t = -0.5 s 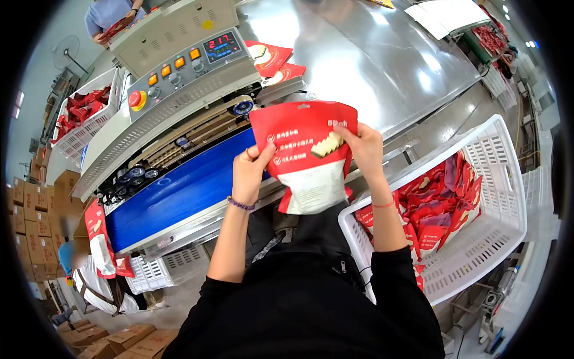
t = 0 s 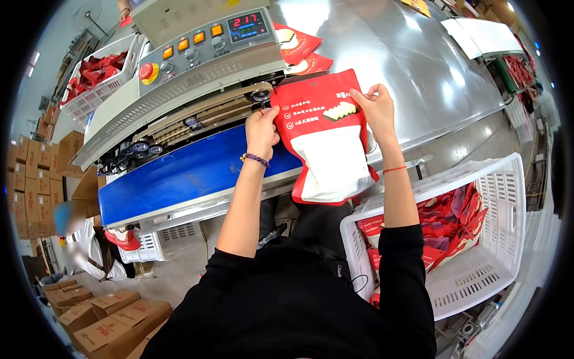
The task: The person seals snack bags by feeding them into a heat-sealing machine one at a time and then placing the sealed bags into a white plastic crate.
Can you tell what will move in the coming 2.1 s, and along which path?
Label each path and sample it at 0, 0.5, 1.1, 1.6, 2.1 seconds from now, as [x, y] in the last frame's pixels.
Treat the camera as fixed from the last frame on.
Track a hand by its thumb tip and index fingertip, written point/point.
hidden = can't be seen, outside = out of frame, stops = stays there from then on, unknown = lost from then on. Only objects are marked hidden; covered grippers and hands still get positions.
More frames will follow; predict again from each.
red and white snack bag: [325, 136] [254, 158] [217, 192] stops
red and white snack bag: hidden hidden [385, 226] [378, 234] [307, 230]
left hand: [276, 103]/[277, 108] [192, 141]/[201, 147] [314, 202]/[318, 208] [308, 208]/[313, 200] [279, 209]/[282, 200]
right hand: [352, 89]/[367, 94] [290, 95]/[309, 99] [402, 218]/[412, 205] [394, 232]/[396, 226] [322, 232]/[326, 208]

